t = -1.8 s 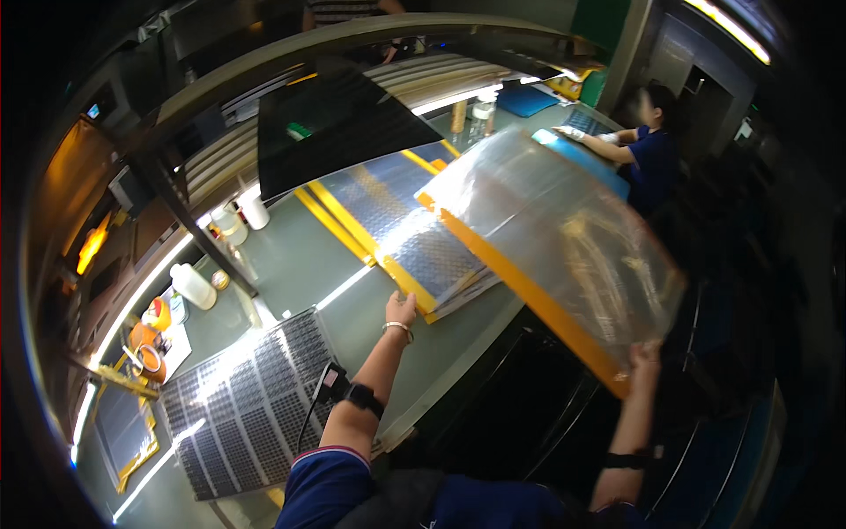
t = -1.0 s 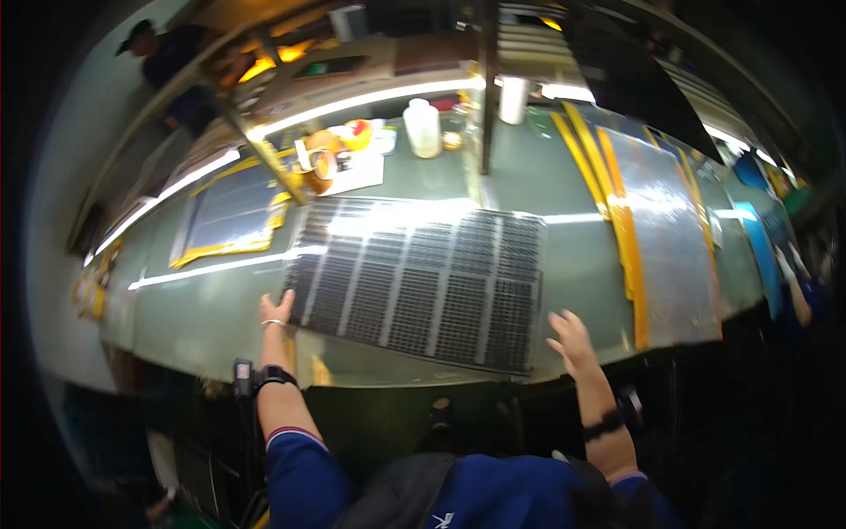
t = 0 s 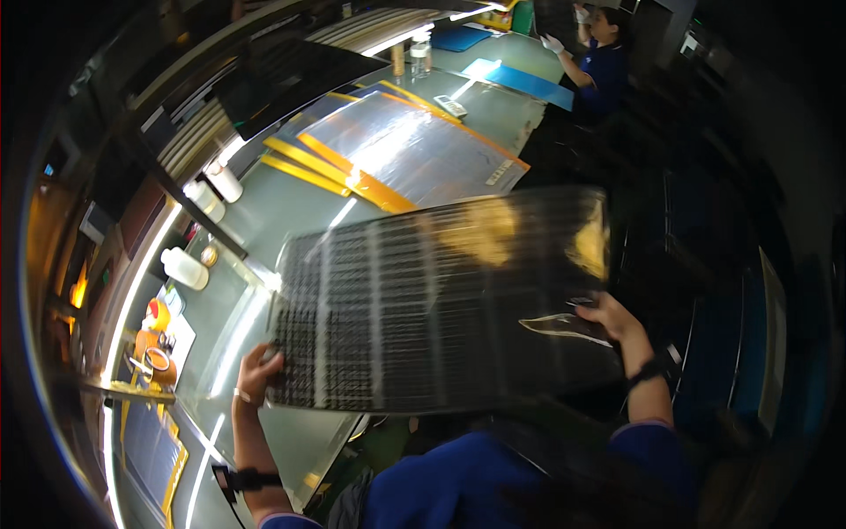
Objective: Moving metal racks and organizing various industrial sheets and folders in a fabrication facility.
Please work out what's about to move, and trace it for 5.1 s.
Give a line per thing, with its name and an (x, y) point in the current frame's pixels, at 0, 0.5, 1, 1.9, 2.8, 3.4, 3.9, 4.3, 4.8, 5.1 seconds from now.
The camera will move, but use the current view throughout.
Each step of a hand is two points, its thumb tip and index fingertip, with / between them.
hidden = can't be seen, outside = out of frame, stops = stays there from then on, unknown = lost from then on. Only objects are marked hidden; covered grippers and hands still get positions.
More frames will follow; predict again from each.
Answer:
clear plastic sleeve with orange edges: (416, 152) (415, 161) (419, 161) (408, 164) (416, 160) (414, 170) (401, 142) (381, 136) stops
black grid-pattern film sheet: (436, 307) (612, 317) (585, 330) (546, 304) (541, 305) (416, 179) (405, 140) hidden hidden hidden
blue panel: (291, 82) (291, 82) (291, 82) (291, 82) (291, 82) (291, 82) (291, 82) (293, 77) (385, 184) (377, 348)
black dotted transparent film: hidden hidden hidden hidden hidden hidden hidden hidden (387, 180) (381, 335)
left hand: (277, 355)/(277, 345) (476, 240)/(468, 226) (465, 230)/(454, 224) (394, 246)/(397, 218) (409, 239)/(409, 237) (444, 243)/(443, 238) (388, 330)/(382, 324) (373, 407)/(367, 403) (416, 400)/(406, 365) (442, 476)/(447, 439)
right hand: (578, 310)/(569, 299) (685, 411)/(684, 404) (682, 411)/(681, 405) (643, 367)/(637, 362) (627, 383)/(623, 375) (456, 218)/(446, 219) (445, 160)/(453, 157) (301, 105)/(294, 110) (565, 252)/(555, 231) (559, 374)/(525, 350)

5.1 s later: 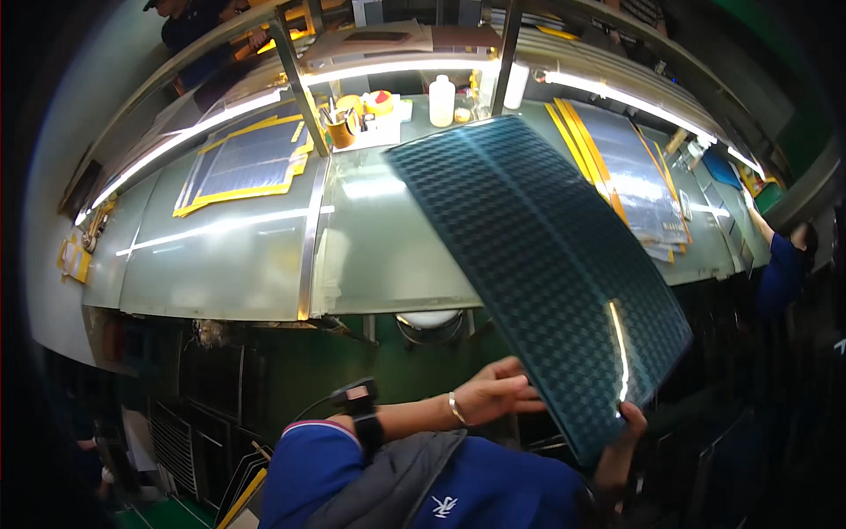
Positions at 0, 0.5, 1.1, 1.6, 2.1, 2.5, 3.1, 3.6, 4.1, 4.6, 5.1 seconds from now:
blue panel: (555, 271) (404, 322) (428, 344) (431, 319) (428, 384) (436, 387) (501, 202) (491, 264) (493, 268) (492, 281) (460, 273)
black dotted transparent film: hidden hidden hidden hidden (452, 399) (442, 371) (256, 327) (236, 311) (231, 269) (252, 256) (241, 248)
black dotted transparent film: (555, 271) (411, 306) (420, 314) (418, 293) (409, 321) (408, 312) hidden hidden hidden hidden hidden
left hand: (524, 378)/(547, 361) (424, 375)/(427, 371) (402, 368)/(419, 355) (406, 364)/(409, 356) (382, 339)/(387, 347) (380, 330)/(386, 335) (198, 370)/(200, 371) (188, 361)/(190, 360) (150, 296)/(154, 293) (204, 306)/(207, 306) (283, 277)/(281, 273)
right hand: (625, 408)/(615, 376) (485, 379)/(494, 340) (463, 406)/(462, 373) (452, 400)/(453, 360) (497, 436)/(473, 383) (510, 386)/(494, 370) (664, 192)/(662, 191) (603, 334)/(596, 337) (595, 343)/(588, 346) (585, 366)/(575, 361) (554, 372)/(543, 368)

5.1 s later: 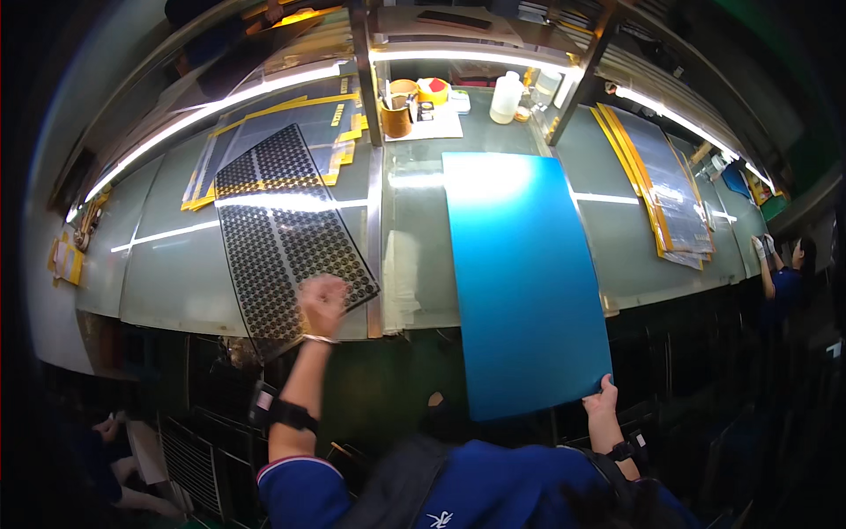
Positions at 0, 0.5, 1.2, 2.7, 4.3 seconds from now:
blue panel: (526, 278) (515, 289) (536, 301) (556, 299) (706, 501)
black dotted transparent film: hidden hidden (547, 310) (565, 303) (515, 240)
left hand: (342, 288)/(337, 283) (487, 291)/(484, 277) (537, 385)/(531, 371) (476, 432)/(484, 420) (462, 217)/(461, 218)
right hand: (609, 371)/(597, 366) (629, 389)/(618, 379) (577, 333)/(573, 317) (599, 340)/(591, 318) (702, 528)/outside

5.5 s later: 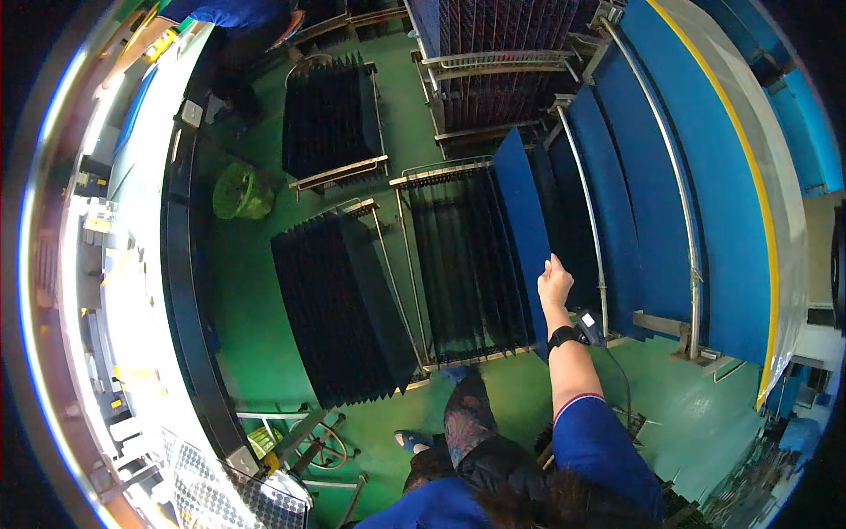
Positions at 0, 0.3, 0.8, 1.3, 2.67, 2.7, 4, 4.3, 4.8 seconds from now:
black dotted transparent film: (225, 492) (231, 491) outside outside outside outside outside outside outside
right hand: (549, 261)/(552, 253) (539, 248)/(570, 226) (339, 398)/(337, 383) outside outside outside outside outside outside

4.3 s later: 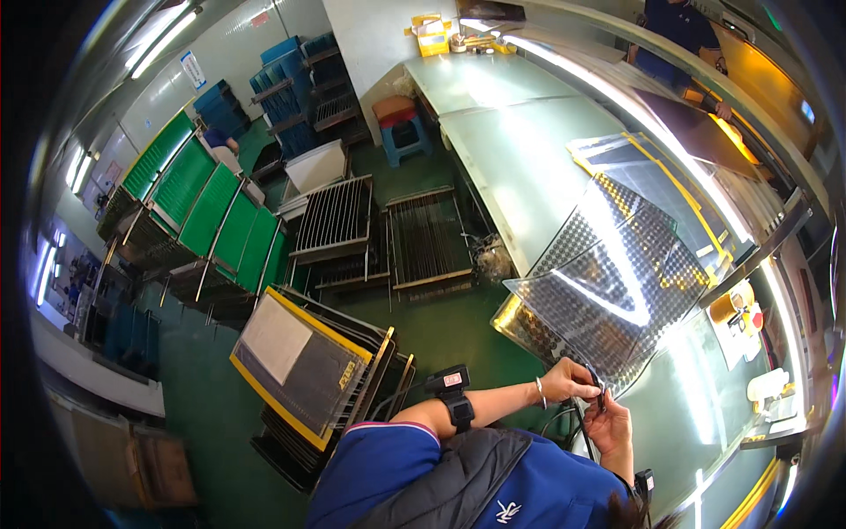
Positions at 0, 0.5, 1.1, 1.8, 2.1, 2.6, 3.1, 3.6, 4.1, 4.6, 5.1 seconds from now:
black dotted transparent film: (582, 271) (582, 271) (582, 271) (582, 271) (582, 271) (582, 271) (582, 271) (585, 303) (581, 289) (598, 295) (593, 297)
black dotted transparent film: (611, 288) (632, 284) (615, 292) (613, 300) (618, 312) (621, 316) (612, 307) (604, 315) (601, 301) (615, 304) (606, 308)
strip of clear tape: hidden hidden hidden (582, 389) (502, 311) (467, 277) hidden hidden hidden hidden hidden
left hand: (595, 391)/(596, 391) (609, 390)/(615, 385) (613, 397)/(606, 389) (575, 385)/(581, 385) (449, 260)/(449, 262) (462, 271)/(461, 273) (528, 389)/(525, 385) (550, 380)/(554, 383) (558, 385)/(561, 387) (559, 382)/(561, 381) (559, 393)/(557, 383)
right hand: (610, 392)/(605, 392) (621, 390)/(614, 391) (637, 382)/(624, 384) (612, 391)/(606, 398) (638, 414)/(637, 424) (633, 424)/(631, 430) (617, 411)/(613, 409) (596, 394)/(591, 393) (587, 385)/(585, 382) (572, 395)/(565, 395) (588, 378)/(577, 380)

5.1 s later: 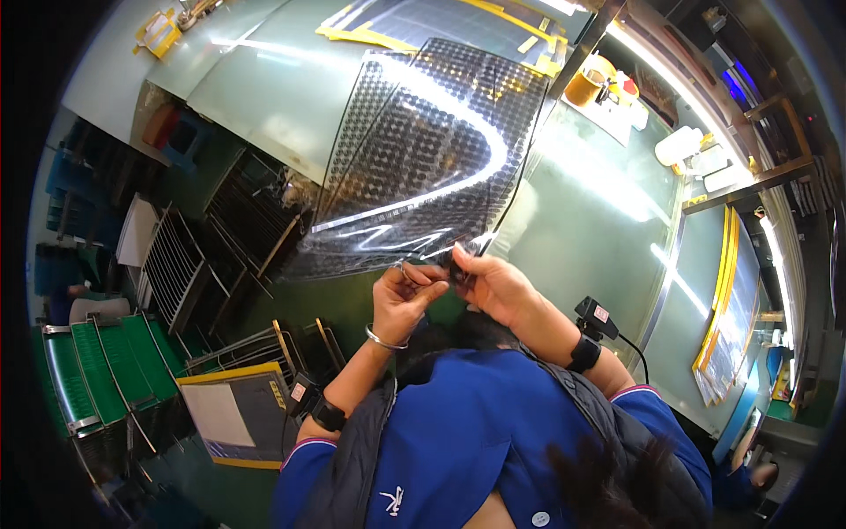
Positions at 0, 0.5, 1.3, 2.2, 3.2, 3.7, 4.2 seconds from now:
black dotted transparent film: (403, 165) (390, 176) (461, 178) (551, 259) (662, 280) stops
black dotted transparent film: (430, 165) (416, 174) (484, 186) (549, 267) (606, 268) (625, 259) (629, 257)
strip of clear tape: (423, 268) (408, 291) (237, 202) hidden hidden hidden hidden
left hand: (440, 288)/(429, 281) (409, 314)/(431, 303) (241, 210)/(239, 219) (410, 287)/(407, 292) (545, 350)/(544, 349) (578, 342)/(578, 344) (567, 348)/(567, 340)
right hand: (462, 251)/(451, 260) (454, 259)/(448, 276) (562, 306)/(568, 310) (572, 291)/(590, 270) (574, 355)/(565, 354) (579, 353)/(569, 349) (592, 343)/(587, 343)

